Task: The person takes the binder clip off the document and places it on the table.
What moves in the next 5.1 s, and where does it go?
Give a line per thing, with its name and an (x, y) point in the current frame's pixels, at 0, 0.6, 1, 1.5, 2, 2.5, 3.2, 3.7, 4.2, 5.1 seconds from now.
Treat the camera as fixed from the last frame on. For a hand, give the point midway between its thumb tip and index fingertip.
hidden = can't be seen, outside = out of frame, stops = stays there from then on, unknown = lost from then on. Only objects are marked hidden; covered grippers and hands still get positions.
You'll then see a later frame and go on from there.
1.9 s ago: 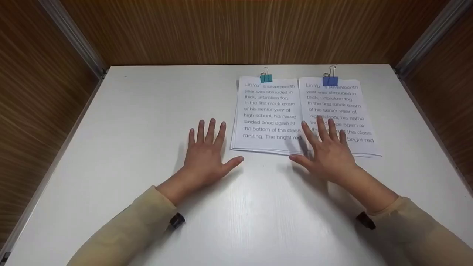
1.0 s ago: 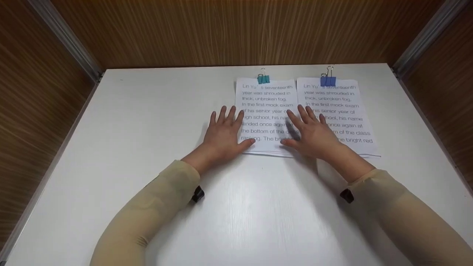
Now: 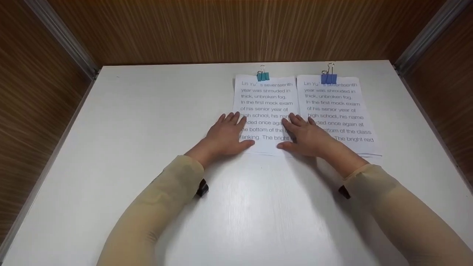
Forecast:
stack of printed white papers: (265, 114) (263, 117) (260, 123) (257, 129) (255, 135) (255, 142) (255, 151) (256, 158) stops
teal binder clip: (263, 76) (260, 78) (256, 83) (253, 88) (251, 93) (250, 98) (250, 105) (251, 109) stops
right hand: (284, 130) (282, 134) (280, 139) (279, 146) unknown

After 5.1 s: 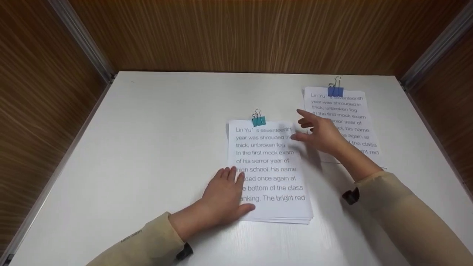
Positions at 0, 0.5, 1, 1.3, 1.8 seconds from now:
right hand: (298, 122) (294, 118) (291, 121) (291, 122) (289, 124)

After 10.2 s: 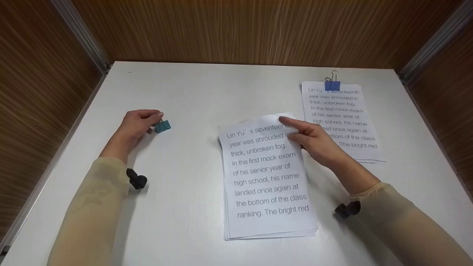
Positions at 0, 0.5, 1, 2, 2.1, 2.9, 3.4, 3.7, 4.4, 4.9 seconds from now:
stack of printed white papers: (266, 173) (266, 173) (269, 169) (271, 170) (271, 170) (270, 169) (265, 163) (258, 155) (243, 148) (231, 147)
left hand: (166, 112) (165, 110) (164, 106) (239, 144) (244, 150) (250, 175) (247, 169) (242, 161) (228, 154) (215, 154)
right hand: (287, 125) (287, 126) (292, 124) (295, 131) (293, 139) (296, 180) (293, 174) (285, 165) (270, 159) (258, 158)

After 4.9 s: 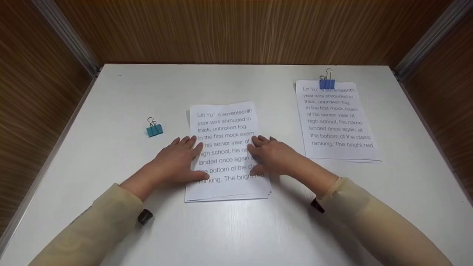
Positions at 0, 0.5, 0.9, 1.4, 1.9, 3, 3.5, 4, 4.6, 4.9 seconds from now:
stack of printed white papers: (225, 150) (214, 150) (208, 149) stops
printed papers with blue binder clip: (335, 119) (335, 119) (335, 119) (335, 119) (335, 119) (334, 120) (334, 120) (329, 123) (310, 130) (304, 134)
left hand: (210, 157) (199, 158) (192, 157) (190, 157) (190, 156) (314, 148) (315, 153) (310, 156) (291, 167) (285, 171)
right hand: (254, 161) (242, 160) (235, 159) (233, 157) (287, 136) (358, 142) (357, 143) (351, 145) (333, 154) (328, 158)

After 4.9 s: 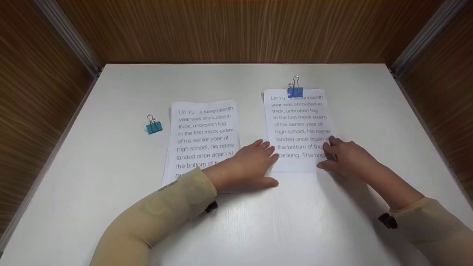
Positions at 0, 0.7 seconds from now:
printed papers with blue binder clip: (301, 130) (288, 139)
left hand: (282, 166) (267, 178)
right hand: (324, 154) (312, 166)

